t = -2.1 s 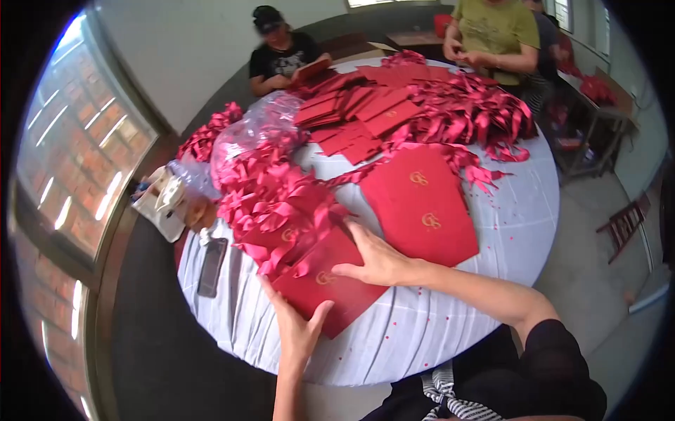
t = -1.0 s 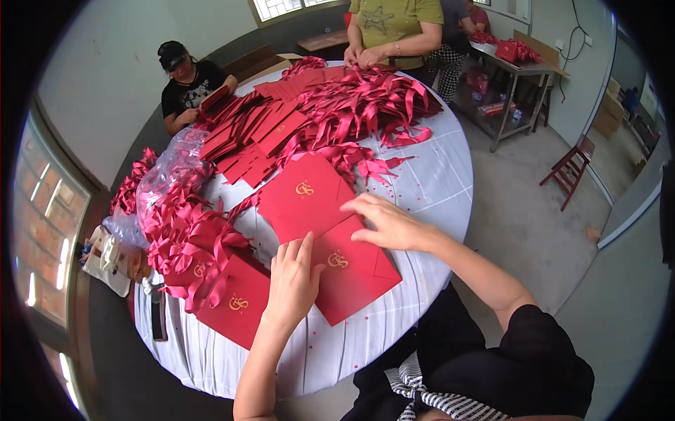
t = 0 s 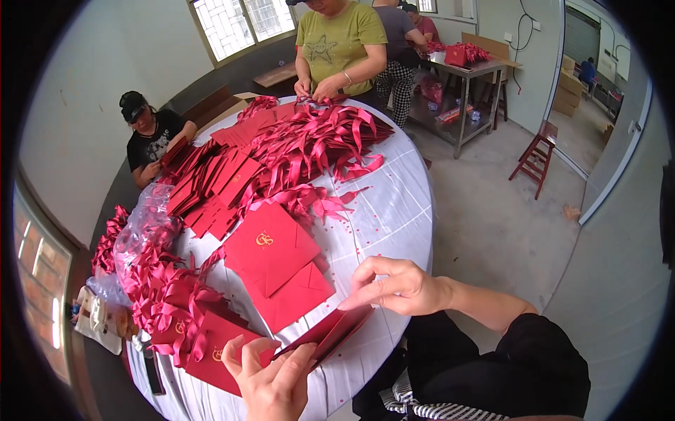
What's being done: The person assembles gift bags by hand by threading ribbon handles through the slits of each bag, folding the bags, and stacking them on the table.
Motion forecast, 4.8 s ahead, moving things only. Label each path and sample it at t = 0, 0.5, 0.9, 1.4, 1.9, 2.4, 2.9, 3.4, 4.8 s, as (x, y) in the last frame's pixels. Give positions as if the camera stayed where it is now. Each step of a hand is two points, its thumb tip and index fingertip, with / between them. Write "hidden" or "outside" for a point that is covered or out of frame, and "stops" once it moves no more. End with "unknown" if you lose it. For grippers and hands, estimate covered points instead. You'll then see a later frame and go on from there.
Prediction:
red paper gift bag with gold logo: (325, 335) (330, 331) (304, 310) (294, 312) (280, 317) (285, 312) (281, 309) (292, 302) (333, 335)
pink satin ribbon: (347, 197) (346, 199) (348, 191) (325, 250) (343, 270) (346, 274) (344, 267) (348, 272) (346, 325)
left hand: (307, 360)/(310, 348) (302, 364)/(308, 351) (295, 335)/(292, 326) (274, 328)/(271, 312) (267, 318)/(265, 300) (276, 320)/(273, 300) (290, 325)/(285, 306) (308, 330)/(303, 303) (317, 327)/(311, 314)
right hand: (365, 302)/(345, 306) (358, 199)/(359, 190) (371, 192)/(370, 189) (344, 265)/(321, 255) (293, 309)/(294, 313) (292, 311)/(300, 309) (306, 314)/(314, 314) (315, 316)/(320, 311) (325, 305)/(331, 301)

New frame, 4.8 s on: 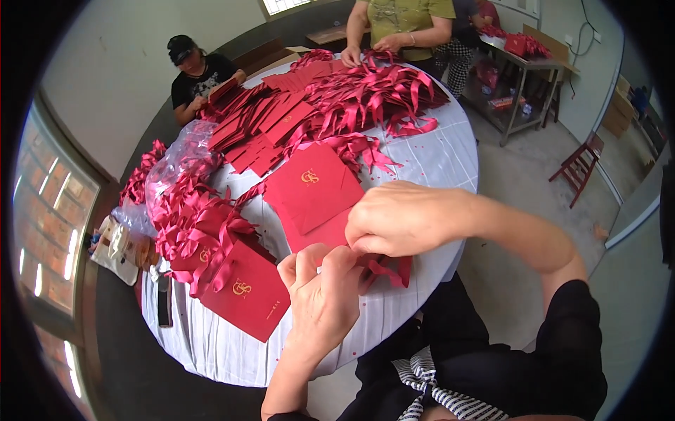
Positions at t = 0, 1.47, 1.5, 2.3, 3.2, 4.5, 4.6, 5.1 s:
red paper gift bag with gold logo: (376, 269) (380, 237) (379, 238) (380, 229) (392, 222) (406, 213) stops
pink satin ribbon: (382, 270) (360, 258) (358, 259) (362, 263) (420, 234) (421, 253) (429, 256) (422, 232)
left hand: (350, 269)/(350, 251) (347, 272)/(353, 259) (347, 272)/(353, 259) (349, 260)/(357, 240) (368, 220)/(366, 212) (397, 220)/(407, 198) (401, 227)/(414, 203) (392, 221)/(407, 200)
right hand: (364, 245)/(370, 244) (298, 186)/(303, 183) (292, 182)/(297, 179) (381, 272)/(387, 260) (484, 227)/(485, 220) (415, 212)/(416, 215) (416, 214)/(417, 217) (417, 215)/(423, 197)

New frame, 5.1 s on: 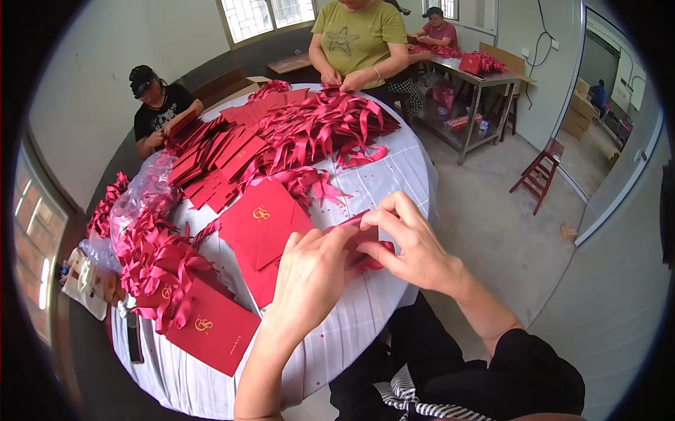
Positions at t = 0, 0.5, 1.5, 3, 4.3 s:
red paper gift bag with gold logo: (353, 244) (360, 252) (357, 246) (337, 257) (354, 276)
pink satin ribbon: (371, 262) (371, 253) (339, 196) (337, 241) (338, 241)
left hand: (341, 253)/(353, 232) (344, 245)/(343, 227) (337, 243)/(335, 235) (315, 227)/(315, 229) (275, 209)/(286, 212)
right hand: (365, 246)/(369, 228) (351, 230)/(360, 225) (325, 153)/(324, 162) (354, 213)/(344, 211) (355, 202)/(350, 211)

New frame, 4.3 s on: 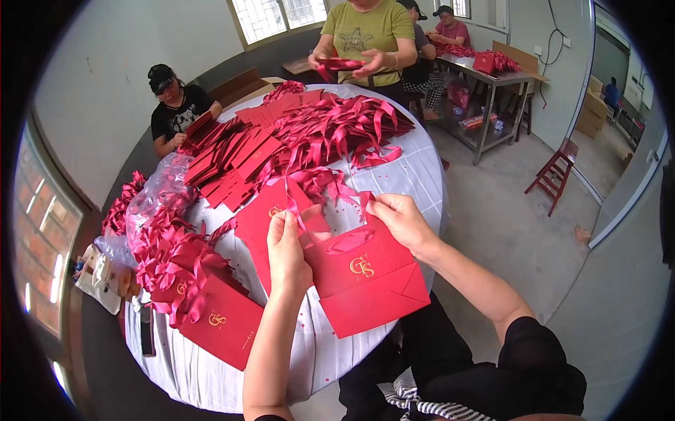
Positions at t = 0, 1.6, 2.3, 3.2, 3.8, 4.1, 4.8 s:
red paper gift bag with gold logo: (365, 276) (351, 294) (334, 299) (352, 316) (326, 296) (326, 293) (317, 283)
pink satin ribbon: (350, 241) (316, 252) hidden (349, 303) (321, 281) (315, 271) (302, 252)
left hand: (288, 210)/(299, 213) (302, 261)/(283, 223) (314, 308)/(316, 298) (324, 352)/(332, 339) (298, 326)/(301, 319) (288, 315)/(291, 307) (280, 304)/(280, 294)
right hand: (367, 203)/(362, 211) (354, 266)/(348, 258) (350, 294)/(347, 282) (360, 249)/(352, 242) (348, 193)/(351, 188) (345, 197)/(353, 191) (358, 218)/(362, 212)

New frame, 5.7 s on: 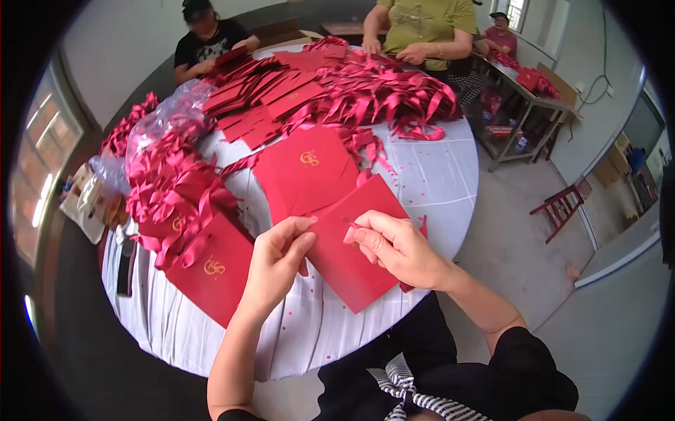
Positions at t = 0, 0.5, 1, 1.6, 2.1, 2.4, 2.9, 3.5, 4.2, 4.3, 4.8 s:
red paper gift bag with gold logo: (356, 247) (357, 238) (363, 236) (367, 247) (366, 265) (375, 258) (376, 252) (377, 244) (380, 233) (383, 237) (387, 237)
pink satin ribbon: (347, 189) (355, 181) (363, 182) (386, 186) (331, 226) (329, 226) (323, 225) (399, 204) (368, 207) (370, 206) (397, 188)
pink satin ribbon: (420, 237) (416, 240) (418, 242) (388, 303) (391, 308) (393, 310) (383, 289) (366, 260) (360, 267) (365, 269) (406, 264)
left hand: (312, 234)/(318, 227) (316, 239)/(322, 231) (326, 249)/(329, 236) (335, 267)/(345, 243) (337, 261)/(331, 240) (339, 259)/(331, 244) (333, 262)/(340, 248) (343, 263)/(338, 253) (337, 258)/(352, 234) (338, 259)/(351, 237) (356, 237)/(365, 217)
right hand: (356, 234)/(352, 240) (343, 248)/(348, 251) (352, 253)/(361, 256) (355, 264)/(361, 254) (358, 238)/(373, 238) (353, 244)/(360, 241) (338, 218)/(345, 223) (294, 155)/(301, 167) (363, 277)/(372, 263) (375, 282)/(381, 274) (452, 277)/(449, 272)

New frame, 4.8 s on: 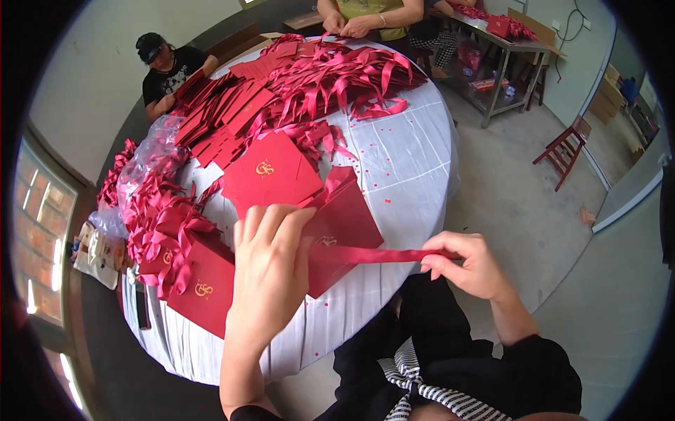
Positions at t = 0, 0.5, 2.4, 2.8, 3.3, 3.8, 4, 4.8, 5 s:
red paper gift bag with gold logo: (335, 234) (342, 227) (345, 231) (339, 239) (348, 240) (347, 232) (348, 227) (336, 234) (337, 240)
pink satin ribbon: (335, 181) (330, 162) (346, 175) (345, 177) hidden hidden hidden hidden hidden
pink satin ribbon: (369, 255) (355, 254) (372, 254) (372, 246) (379, 240) (334, 153) (336, 169) (330, 157) (324, 221)
left hand: (304, 239)/(306, 219) (307, 213)/(308, 199) (325, 229)/(344, 202) (321, 232)/(328, 211) (329, 228)/(333, 221) (325, 225)/(332, 217) (335, 224)/(333, 215) (324, 222)/(325, 211) (237, 193)/(247, 200)
right hand: (426, 259)/(423, 254) (455, 234)/(449, 231) (355, 209)/(362, 211) (355, 212)/(357, 201) (348, 214)/(350, 204) (316, 86)/(316, 95) (336, 125)/(327, 149) (319, 177)/(318, 171) (325, 172)/(329, 173)

